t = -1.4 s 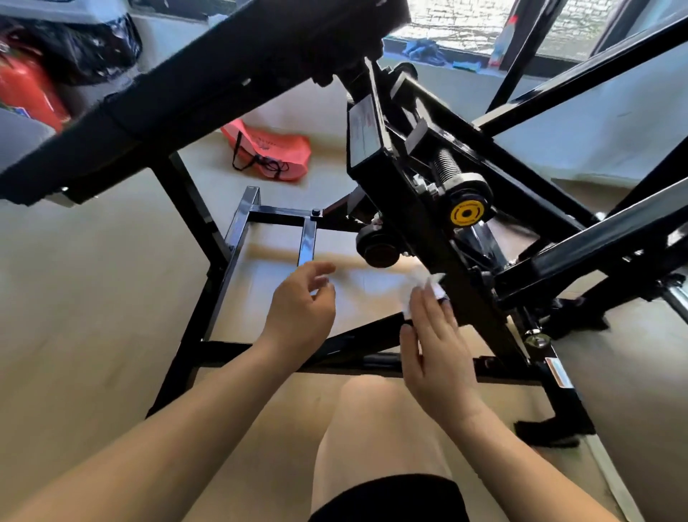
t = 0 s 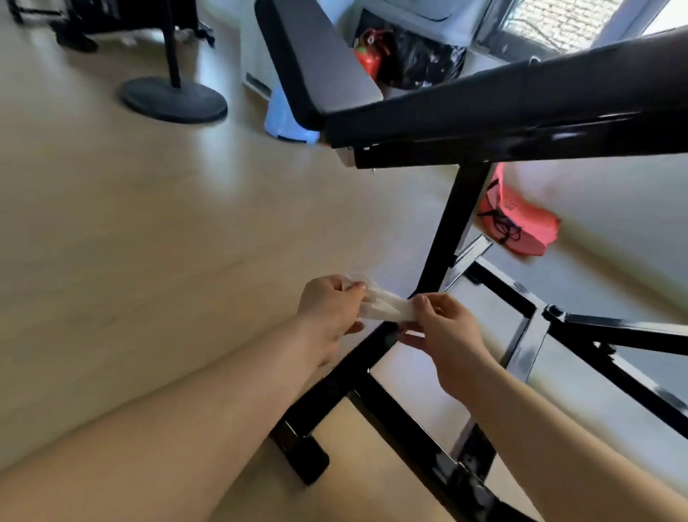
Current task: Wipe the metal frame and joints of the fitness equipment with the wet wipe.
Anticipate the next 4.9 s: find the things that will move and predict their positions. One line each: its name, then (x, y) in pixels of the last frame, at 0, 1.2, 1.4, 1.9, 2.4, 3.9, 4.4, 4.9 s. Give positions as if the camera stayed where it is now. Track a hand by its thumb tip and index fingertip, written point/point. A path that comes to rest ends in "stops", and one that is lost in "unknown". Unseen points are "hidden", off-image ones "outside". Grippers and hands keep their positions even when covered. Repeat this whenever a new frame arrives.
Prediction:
white wet wipe: (383, 303) (443, 250) (423, 254) (451, 268) (443, 235) (427, 270) (455, 236) (433, 233)
left hand: (359, 285)/(367, 293) (368, 269)/(374, 261) (381, 269)/(383, 262) (371, 283)/(376, 275) (362, 272)/(364, 263) (367, 317)/(369, 299) (379, 315)/(387, 299) (378, 309)/(383, 286)
right hand: (417, 300)/(410, 305) (466, 230)/(459, 219) (450, 241)/(438, 230) (476, 239)/(482, 240) (463, 231)/(454, 203) (436, 284)/(433, 256) (445, 262)/(462, 222) (439, 243)/(440, 207)

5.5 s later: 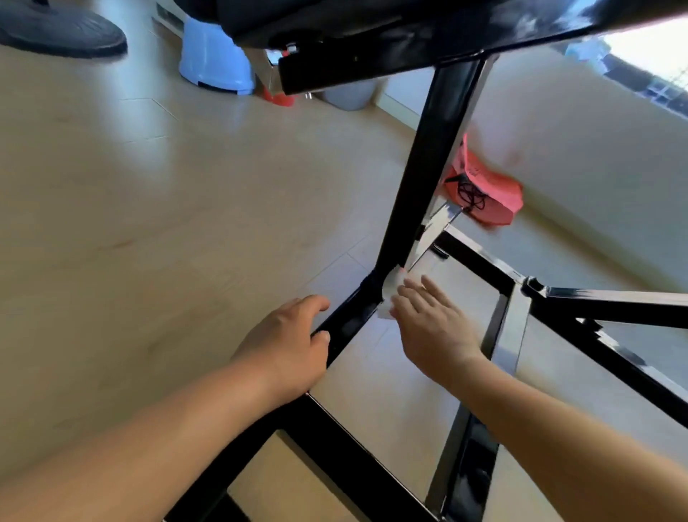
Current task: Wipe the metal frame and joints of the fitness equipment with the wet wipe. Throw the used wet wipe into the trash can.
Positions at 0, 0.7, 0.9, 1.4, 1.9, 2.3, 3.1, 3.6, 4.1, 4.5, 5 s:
white wet wipe: (390, 291) (497, 381) (480, 417) (497, 341) (464, 366) (460, 397) (395, 424) (136, 458) hidden hidden hidden
left hand: (324, 324)/(329, 294) (383, 393)/(393, 357) (384, 396)/(392, 362) (440, 384)/(441, 353) (406, 397)/(412, 365) (382, 403)/(395, 367) (238, 414)/(271, 367) outside unknown
right hand: (405, 310)/(404, 304) (467, 391)/(501, 375) (437, 429)/(476, 408) (491, 343)/(511, 329) (459, 375)/(481, 398) (468, 425)/(452, 420) (422, 457)/(407, 447) (76, 481)/(110, 473) unknown

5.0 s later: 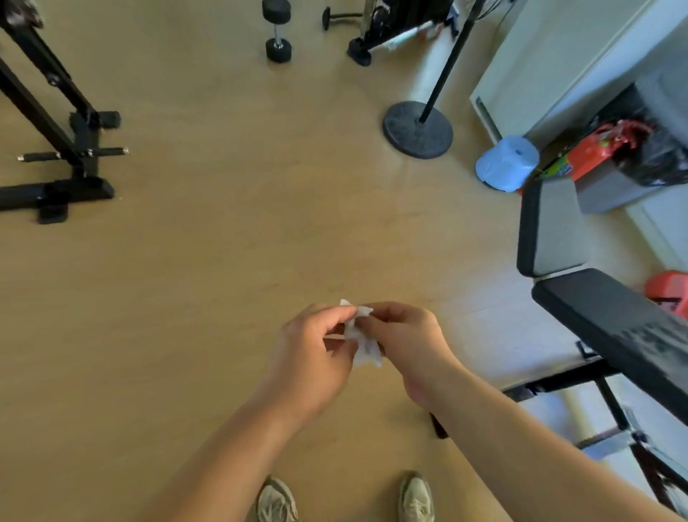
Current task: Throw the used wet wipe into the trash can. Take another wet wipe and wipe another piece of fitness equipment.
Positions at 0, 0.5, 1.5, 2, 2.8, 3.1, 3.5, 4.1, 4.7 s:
white wet wipe: (362, 337) (610, 213) outside outside outside outside hidden hidden hidden
gray trash can swing lid: (672, 92) (672, 92) (672, 92) (672, 92) outside outside outside outside hidden
left hand: (349, 340)/(362, 311) (606, 204)/(632, 198) outside outside outside outside outside outside outside
right hand: (360, 322)/(351, 319) (628, 199)/(605, 182) outside outside outside outside outside outside outside

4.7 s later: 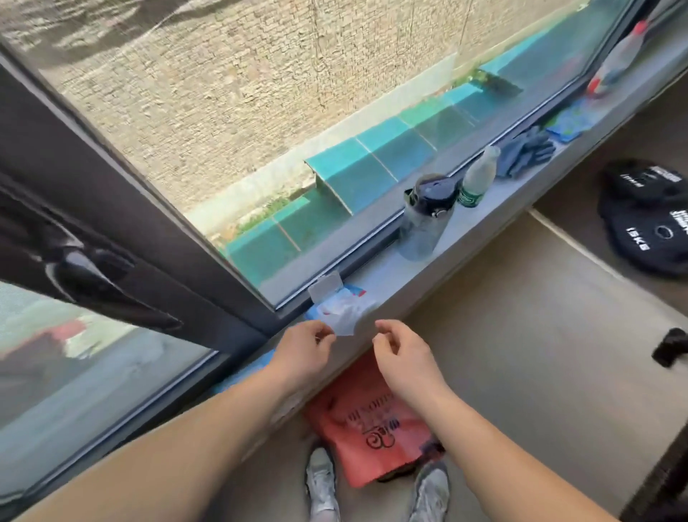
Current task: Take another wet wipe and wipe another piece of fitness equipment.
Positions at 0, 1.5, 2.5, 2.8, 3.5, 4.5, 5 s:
white wet wipe: (343, 316) (349, 316) outside outside hidden hidden hidden
left hand: (332, 335)/(334, 339) (340, 305)/(345, 303) outside unknown
right hand: (380, 336)/(372, 324) (351, 300)/(351, 292) outside unknown

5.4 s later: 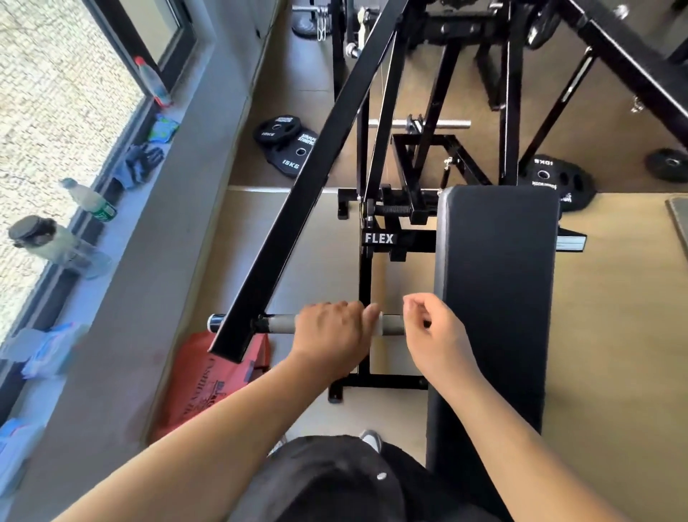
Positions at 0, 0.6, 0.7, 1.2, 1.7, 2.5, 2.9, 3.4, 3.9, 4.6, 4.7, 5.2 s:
white wet wipe: (377, 323) (371, 317) (327, 322) (298, 303) (269, 283) (291, 223) (301, 199) (297, 216) (260, 251) (253, 250) (250, 256) (269, 239)
left hand: (373, 303)/(358, 316) (360, 314)/(353, 325) (394, 332)/(390, 317) (336, 308)/(336, 319) (283, 307)/(275, 294) (300, 240)/(266, 201) (313, 198)/(281, 170) (311, 228)/(277, 180) (219, 259)/(199, 222) (219, 288)/(205, 255) (218, 286)/(204, 254) (212, 301)/(207, 271)
right hand: (409, 300)/(402, 303) (392, 293)/(382, 296) (394, 289)/(381, 291) (347, 288)/(341, 303) (296, 264)/(290, 282) (320, 212)/(325, 209) (329, 203)/(334, 195) (297, 214)/(293, 191) (256, 226)/(269, 216) (249, 253)/(286, 222) (251, 262)/(280, 223) (225, 276)/(242, 286)

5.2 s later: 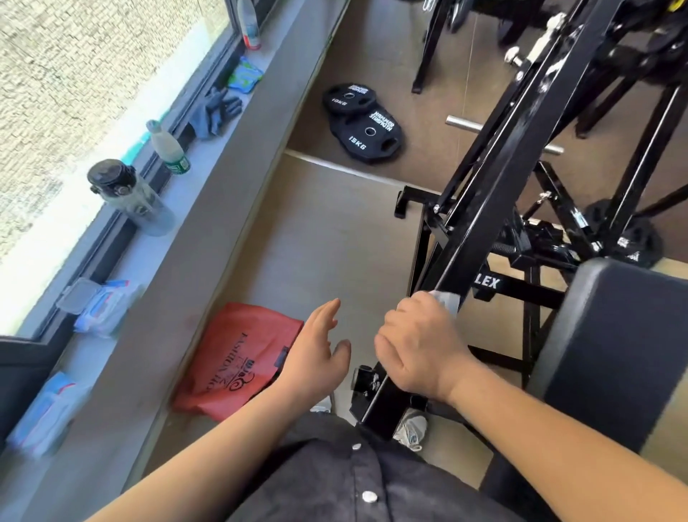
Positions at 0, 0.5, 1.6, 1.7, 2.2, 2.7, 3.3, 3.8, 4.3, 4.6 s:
white wet wipe: (444, 302) (478, 273) (544, 92) (556, 70) (549, 112) (547, 112) (482, 197) (515, 169) (449, 276) (410, 325)
left hand: (341, 341)/(335, 301) (371, 296)/(377, 272) (523, 115)/(515, 98) (529, 108)/(522, 92) (505, 129)/(495, 116) (467, 196)/(452, 183) (468, 204)/(450, 181) (459, 221)/(439, 198) (392, 287)/(379, 260) (374, 328)/(364, 296)
right hand: (380, 331)/(397, 347) (413, 288)/(419, 297) (546, 90)/(544, 74) (558, 69)/(566, 49) (518, 151)/(526, 123) (510, 138)/(500, 148) (503, 149)/(514, 130) (505, 161)/(545, 165) (430, 278)/(483, 273) (389, 336)/(439, 307)

